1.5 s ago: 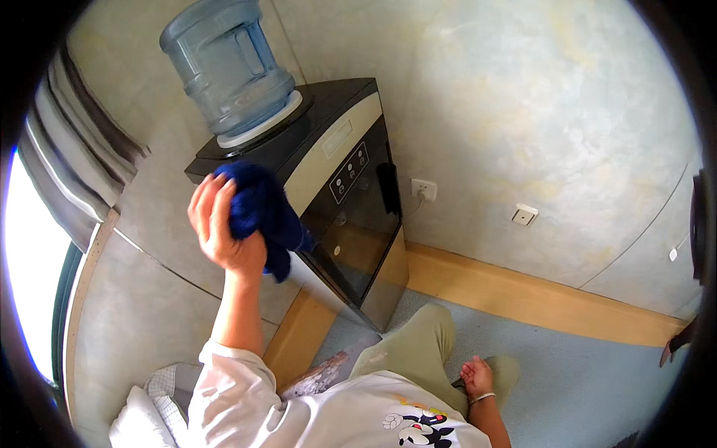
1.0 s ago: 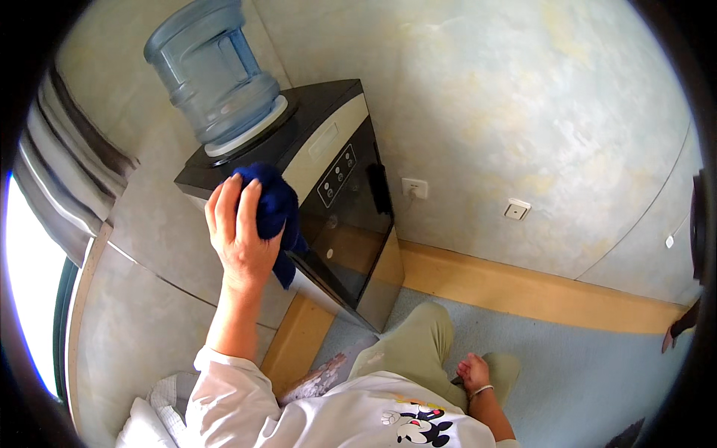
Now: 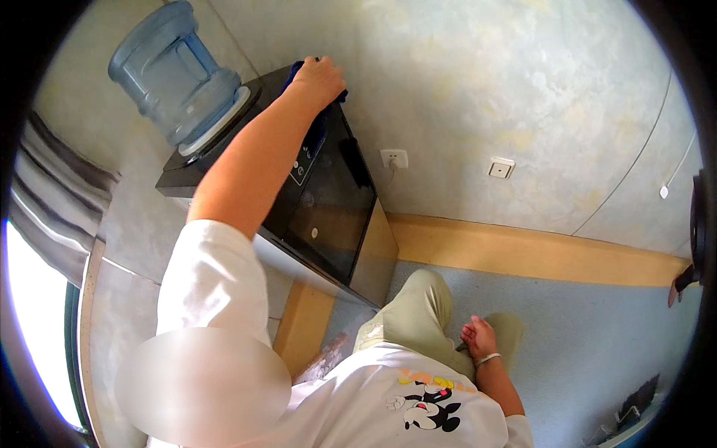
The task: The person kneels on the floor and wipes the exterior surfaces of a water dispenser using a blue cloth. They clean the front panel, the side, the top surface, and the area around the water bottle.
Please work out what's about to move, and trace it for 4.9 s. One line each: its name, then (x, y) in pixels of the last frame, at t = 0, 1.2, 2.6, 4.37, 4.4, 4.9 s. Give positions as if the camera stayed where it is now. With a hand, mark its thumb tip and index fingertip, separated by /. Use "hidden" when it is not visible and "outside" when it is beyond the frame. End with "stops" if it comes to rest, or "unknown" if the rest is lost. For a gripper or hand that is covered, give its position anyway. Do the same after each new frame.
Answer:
blue cloth: (317, 106) (347, 269) (366, 235) (364, 232) (365, 235) (353, 294)
left hand: (324, 94)/(330, 88) (358, 265)/(361, 255) (369, 216)/(373, 210) (379, 234)/(379, 229) (380, 240)/(380, 234) (362, 292)/(363, 289)

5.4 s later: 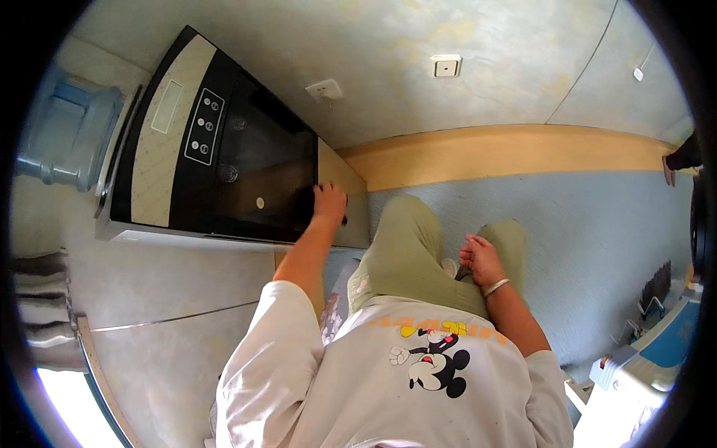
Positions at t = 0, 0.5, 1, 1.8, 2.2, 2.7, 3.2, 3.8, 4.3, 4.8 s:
blue cloth: (334, 211) (345, 232) (345, 196) (350, 178) (353, 250) (349, 226) (349, 187) (351, 201) (355, 251) (354, 253)
left hand: (338, 204)/(337, 195) (347, 221)/(347, 216) (349, 186)/(350, 180) (350, 173)/(349, 170) (353, 243)/(354, 242) (347, 219)/(348, 217) (346, 180)/(346, 176) (349, 195)/(348, 193) (354, 245)/(353, 244) (354, 244)/(352, 243)
right hand: (471, 238)/(466, 237) (484, 229)/(487, 216) stops

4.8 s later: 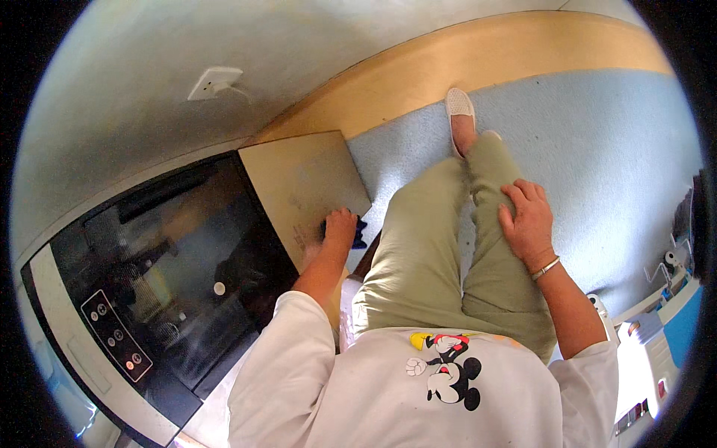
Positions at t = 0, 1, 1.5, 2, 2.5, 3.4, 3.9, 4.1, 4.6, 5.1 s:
blue cloth: (353, 231) (325, 182) (348, 216) (359, 243) (359, 226) (350, 164) (367, 209) (345, 154) (320, 140) (310, 197)
left hand: (350, 222)/(348, 219) (319, 176)/(318, 172) (341, 210)/(339, 205) (352, 232)/(349, 232) (366, 225)/(364, 223) (356, 156)/(352, 153) (373, 202)/(371, 200) (346, 147)/(343, 144) (314, 137)/(313, 132) (305, 193)/(304, 188)
right hand: (506, 207)/(509, 189) (507, 205)/(510, 189) (506, 207)/(508, 189) (506, 206)/(508, 188) (514, 214)/(517, 195) (509, 224)/(509, 200) (504, 219)/(503, 196) (501, 217)/(501, 194) (497, 208)/(500, 188) (505, 200)/(510, 188)

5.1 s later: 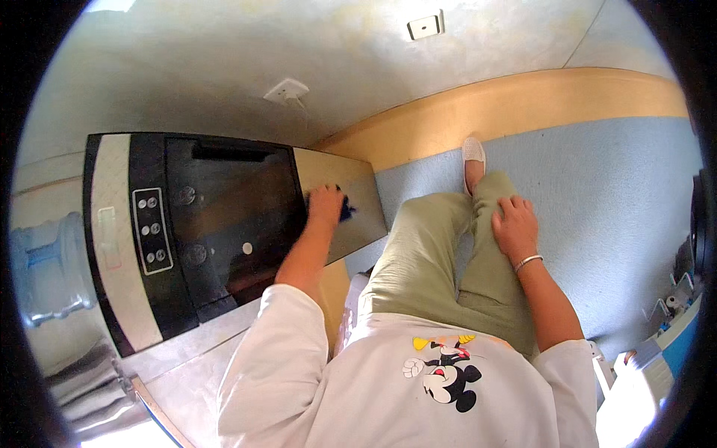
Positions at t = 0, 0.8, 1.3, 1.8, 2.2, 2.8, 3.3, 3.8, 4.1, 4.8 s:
blue cloth: (338, 206) (324, 180) (369, 255) (358, 201) (367, 254) (250, 267) (266, 245) (310, 229) (316, 236) (511, 244)
tinted glass dispenser door: (235, 218) (235, 218) (235, 218) (235, 218) (235, 218) (235, 218) (235, 218) (235, 218) (235, 218) (258, 202)
left hand: (335, 202)/(335, 198) (319, 172)/(319, 165) (373, 254)/(372, 254) (358, 196)/(356, 195) (369, 246)/(369, 244) (240, 265)/(238, 257) (263, 239)/(261, 231) (309, 239)/(295, 222) (334, 243)/(311, 223) (270, 125)/(251, 119)
right hand: (498, 215)/(503, 205) (504, 214)/(509, 204) (501, 212)/(506, 200) (495, 215)/(501, 201) (492, 209)/(498, 197) (495, 203)/(502, 196) (491, 208)/(497, 199) (389, 263)/(381, 231) (337, 210)/(318, 215) (482, 238)/(485, 219)

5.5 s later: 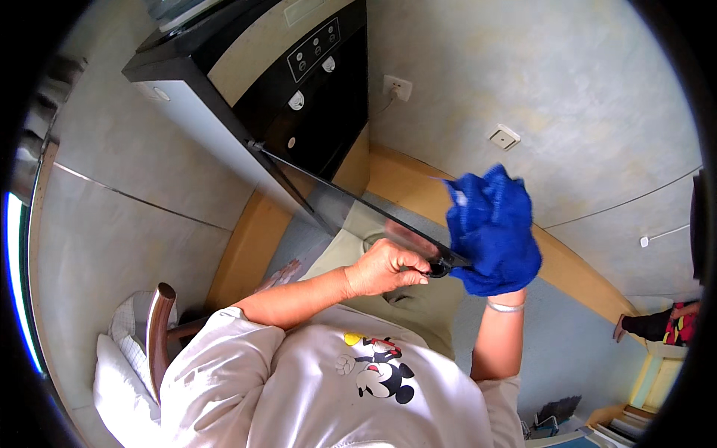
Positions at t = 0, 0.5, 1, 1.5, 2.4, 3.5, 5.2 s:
blue cloth: (493, 233) (415, 255) (346, 196) (346, 214) (354, 206) (333, 215) (418, 251)
tinted glass dispenser door: (356, 222) (351, 229) (358, 227) (348, 214) (348, 219) (345, 217) (333, 240)
left hand: (425, 283)/(421, 273) (416, 307)/(414, 290) (414, 314)/(415, 301) (416, 308)/(416, 297) (417, 313)/(419, 302) (418, 314)/(419, 303) (329, 186)/(311, 161)
right hand: (455, 233)/(478, 187) (414, 253)/(397, 247) (345, 181)/(334, 166) (344, 207)/(332, 202) (359, 188)/(349, 190) (339, 188)/(328, 193) (420, 240)/(407, 236)

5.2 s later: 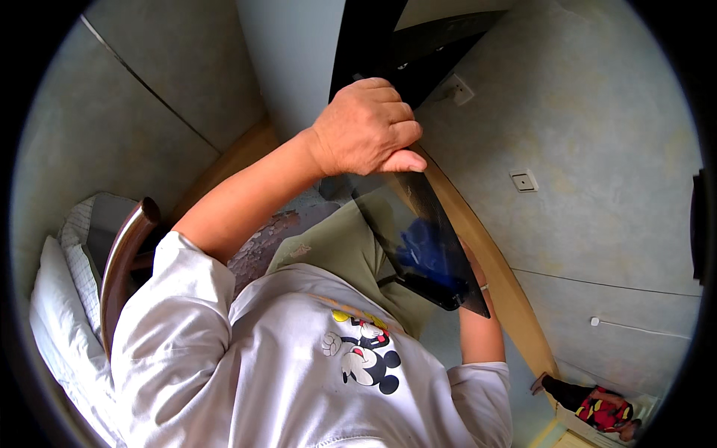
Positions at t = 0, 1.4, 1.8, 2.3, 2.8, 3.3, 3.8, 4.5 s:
blue cloth: (434, 253) (465, 151) (447, 151) (407, 142) (421, 169) (379, 180) (436, 202) (496, 203)
tinted glass dispenser door: (417, 230) (452, 144) (457, 153) (458, 137) (452, 136) (464, 146) (456, 150) (472, 183)
left hand: (428, 171)/(411, 134) (517, 112)/(486, 113) (519, 117)/(480, 126) (506, 107)/(472, 114) (500, 113)/(467, 108) (496, 121)/(463, 124) (477, 139)/(469, 129) (477, 179)/(464, 158)
right hand: (442, 245)/(426, 235) (455, 146)/(477, 148) (439, 152)/(445, 143) (398, 147)/(423, 137) (413, 163)/(417, 164) (391, 166)/(389, 165) (446, 194)/(451, 193) (493, 201)/(501, 189)

